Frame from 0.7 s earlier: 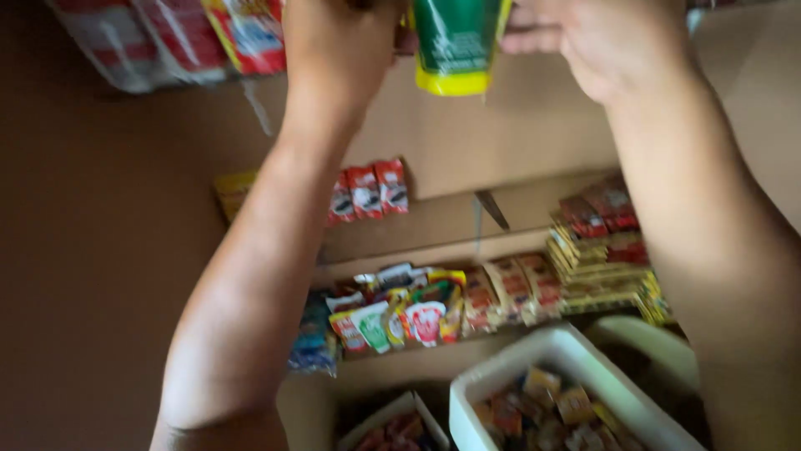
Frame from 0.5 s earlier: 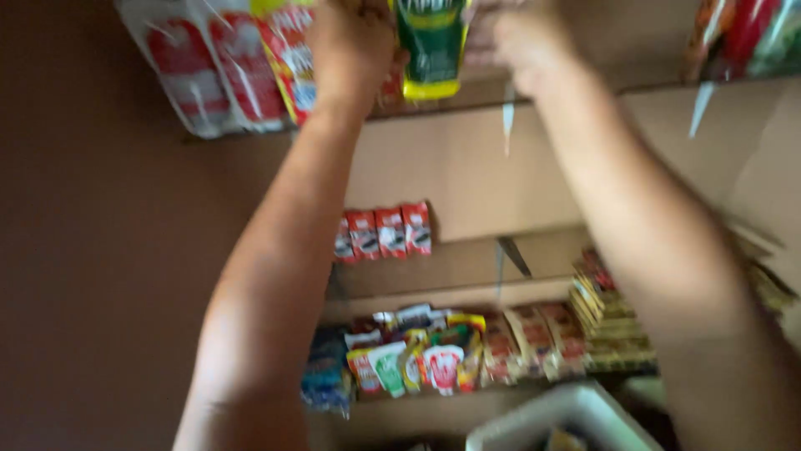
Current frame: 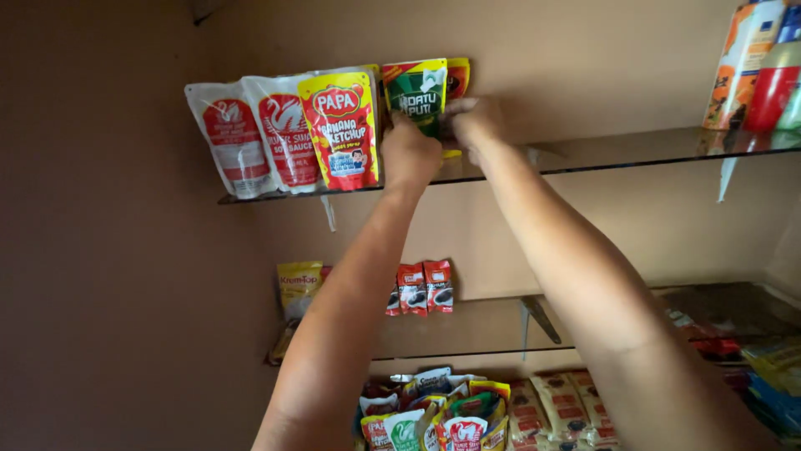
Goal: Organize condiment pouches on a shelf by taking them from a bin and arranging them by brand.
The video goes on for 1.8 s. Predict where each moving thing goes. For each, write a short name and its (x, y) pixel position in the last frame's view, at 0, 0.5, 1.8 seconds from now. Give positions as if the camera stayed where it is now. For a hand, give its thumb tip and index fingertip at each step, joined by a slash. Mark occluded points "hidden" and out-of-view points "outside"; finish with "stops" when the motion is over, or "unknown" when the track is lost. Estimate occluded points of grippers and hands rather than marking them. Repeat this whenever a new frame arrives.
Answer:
green Datu Puti pouch with yellow edges: (418, 105) (410, 108) (404, 183)
left hand: (420, 137)/(400, 113) (438, 155)/(409, 132) (522, 345)/(520, 313)
right hand: (453, 119)/(442, 113) (439, 138)/(430, 131) (576, 332)/(570, 301)

